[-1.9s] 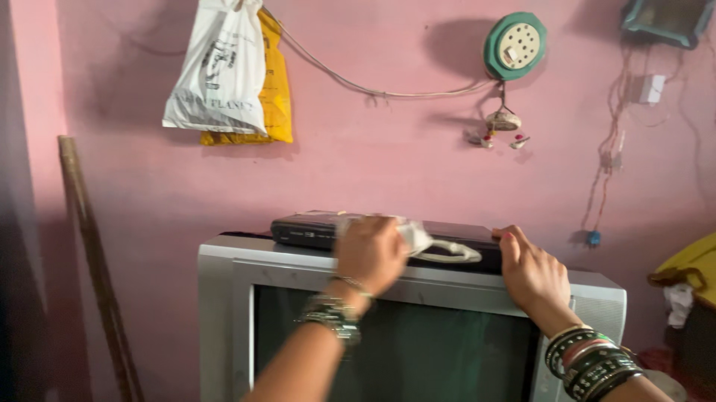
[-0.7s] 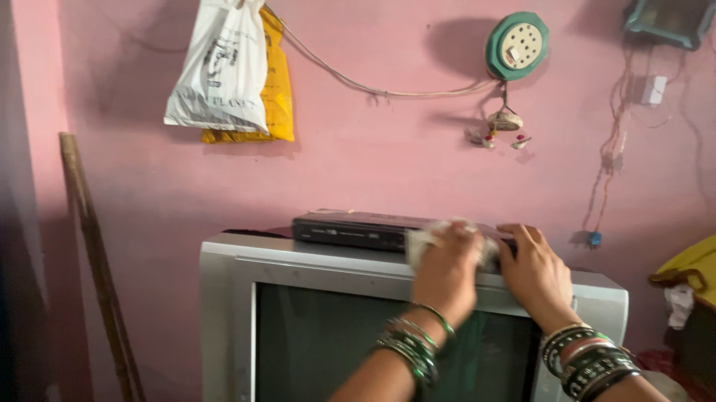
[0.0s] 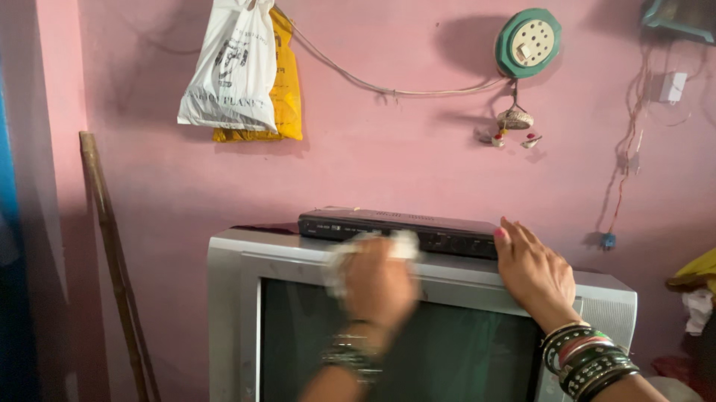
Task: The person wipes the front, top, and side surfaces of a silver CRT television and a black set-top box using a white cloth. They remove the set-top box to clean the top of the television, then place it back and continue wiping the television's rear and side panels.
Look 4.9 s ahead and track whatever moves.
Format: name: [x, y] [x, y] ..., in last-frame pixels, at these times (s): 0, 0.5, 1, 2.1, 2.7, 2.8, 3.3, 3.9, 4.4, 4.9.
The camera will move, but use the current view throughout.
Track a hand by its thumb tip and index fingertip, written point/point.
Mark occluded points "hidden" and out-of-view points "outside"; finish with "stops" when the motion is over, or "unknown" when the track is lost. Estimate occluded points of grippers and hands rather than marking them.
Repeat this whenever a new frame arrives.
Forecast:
white wiping cloth: [375, 248] [333, 228] [419, 248] [299, 211] [304, 220] [306, 225] [335, 232] [442, 200] [597, 248] [612, 350]
black set-top box: [405, 229] [397, 223] [394, 224] [398, 227] [397, 223] [398, 219] [434, 215] [585, 194] outside outside
left hand: [403, 258]/[394, 246] [329, 242]/[319, 236] [456, 263]/[453, 256] [306, 211]/[292, 216] [312, 214]/[304, 215] [315, 214]/[307, 217] [349, 213]/[347, 214] [445, 181]/[434, 174] [604, 236]/[602, 238] [627, 353]/[614, 346]
right hand: [501, 230]/[504, 217] [495, 231]/[494, 218] [487, 247]/[496, 217] [490, 226]/[509, 237] [498, 222]/[508, 228] [507, 219]/[511, 221] [556, 219]/[554, 205] outside outside outside

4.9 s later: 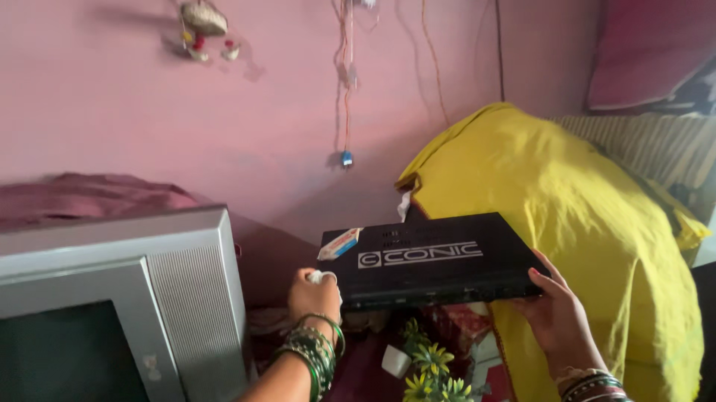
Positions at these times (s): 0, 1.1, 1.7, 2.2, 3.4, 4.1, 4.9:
white wiping cloth: [319, 277] [299, 389] [329, 384] [395, 369] [381, 189] outside outside
black set-top box: [425, 261] [400, 341] [403, 343] [384, 336] [373, 365] hidden hidden
maroon cover cloth: [84, 198] [84, 198] [84, 198] [84, 198] [84, 198] [84, 198] [24, 193]
left hand: [329, 277]/[322, 272] [308, 384]/[300, 386] [329, 380]/[318, 374] [400, 385]/[388, 338] [373, 200]/[374, 171] outside outside
right hand: [535, 270]/[530, 247] [490, 354]/[489, 318] [458, 350]/[465, 308] [429, 325]/[432, 292] [373, 222]/[365, 207] outside/[32, 176] [7, 209]/[21, 199]

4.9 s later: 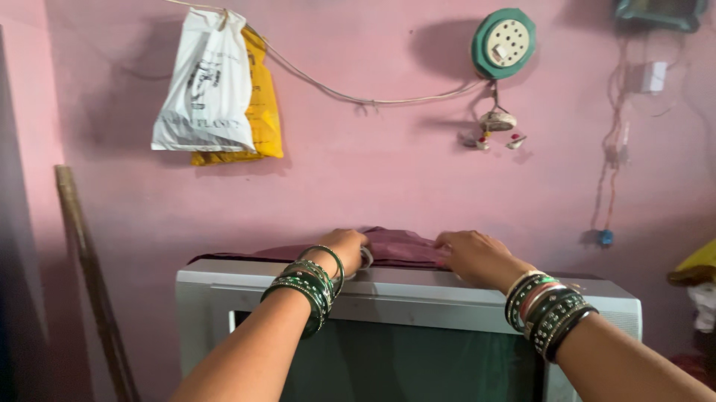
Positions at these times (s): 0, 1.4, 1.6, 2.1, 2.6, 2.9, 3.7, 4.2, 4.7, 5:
white wiping cloth: [366, 256] [590, 267] [564, 270] [398, 251] [429, 255] [450, 260] [469, 254] [269, 247] [486, 263] [258, 244]
maroon cover cloth: [397, 246] outside [662, 323] stops
left hand: [354, 258]/[366, 251] [588, 266]/[594, 258] [571, 267]/[572, 262] [406, 249]/[400, 260] [401, 259]/[402, 265] [489, 278]/[483, 288] [487, 275]/[485, 266] [285, 247]/[273, 255] [471, 266]/[464, 267] [269, 246]/[261, 262]
right hand: [443, 258]/[441, 252] [712, 249]/[695, 250] [619, 251]/[611, 256] [526, 260]/[522, 273] [512, 248]/[505, 237] [530, 244]/[529, 243] [515, 240]/[519, 249] [506, 251]/[517, 274] [527, 240]/[533, 251] [536, 246]/[540, 266]

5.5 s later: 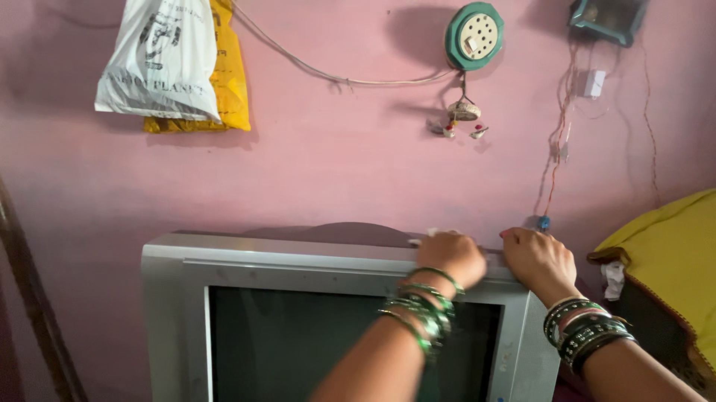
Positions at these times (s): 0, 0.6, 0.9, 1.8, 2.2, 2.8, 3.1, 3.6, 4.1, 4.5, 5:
white wiping cloth: [433, 234] [262, 233] [452, 232] [462, 231] [194, 216] [379, 227] [201, 217] [439, 231] [254, 227] [429, 234] [335, 219]
left hand: [466, 250]/[454, 255] [313, 239]/[307, 238] [470, 255]/[463, 252] [475, 251]/[469, 252] [229, 226]/[227, 233] [377, 237]/[375, 245] [235, 226]/[231, 233] [448, 250]/[443, 256] [308, 228]/[303, 239] [433, 247]/[435, 249] [370, 248]/[365, 254]
right hand: [511, 230]/[505, 234] [503, 231]/[506, 242] [503, 228]/[507, 240] [508, 224]/[512, 244] [497, 223]/[503, 245] [504, 232]/[508, 257] [498, 232]/[509, 262] [508, 232]/[519, 262] [500, 234]/[504, 249] [505, 236]/[517, 263] [503, 235]/[509, 253]

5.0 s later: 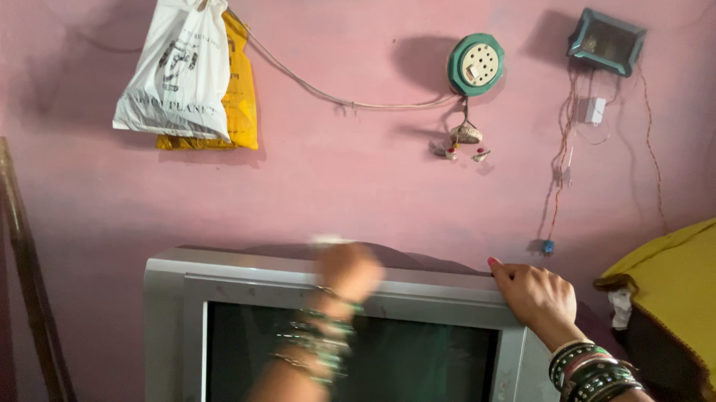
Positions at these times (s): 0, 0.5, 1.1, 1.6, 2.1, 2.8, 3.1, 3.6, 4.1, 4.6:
white wiping cloth: [330, 241] [298, 255] [465, 262] [186, 241] [422, 254] [464, 257] [297, 248] [454, 256] [221, 257] [454, 257]
left hand: [364, 271]/[358, 277] [303, 259]/[298, 262] [487, 286]/[483, 288] [252, 250]/[247, 255] [416, 272]/[412, 271] [484, 279]/[476, 282] [302, 252]/[300, 255] [477, 280]/[467, 279] [244, 249]/[240, 252] [467, 284]/[462, 288]
right hand: [495, 262]/[501, 280] [499, 267]/[504, 287] [501, 266]/[514, 289] [493, 264]/[497, 280] [501, 258]/[513, 284] [499, 256]/[512, 285] [497, 256]/[509, 288] [504, 267]/[506, 261] [499, 258]/[507, 278] [507, 261]/[523, 288]

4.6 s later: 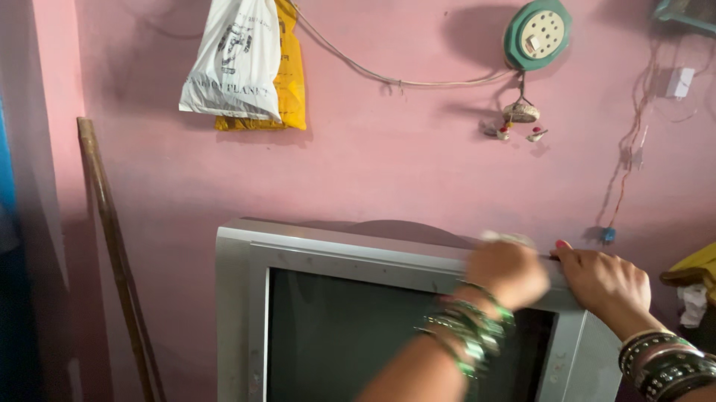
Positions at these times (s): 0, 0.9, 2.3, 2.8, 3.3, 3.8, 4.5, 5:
white wiping cloth: [503, 239] [485, 238] [322, 221] [292, 218] [282, 227] [311, 232] [334, 244] [384, 235]
left hand: [517, 267]/[510, 272] [487, 258]/[482, 261] [353, 237]/[350, 242] [296, 220]/[299, 227] [281, 214]/[295, 219] [311, 221]/[327, 226] [330, 229]/[348, 235] [379, 229]/[394, 233]
right hand: [563, 246]/[579, 276] [561, 248]/[569, 267] [553, 256]/[546, 253] [414, 234]/[430, 241] [327, 226]/[341, 229] [330, 230]/[348, 225] [310, 230]/[342, 226] [323, 250]/[354, 245]

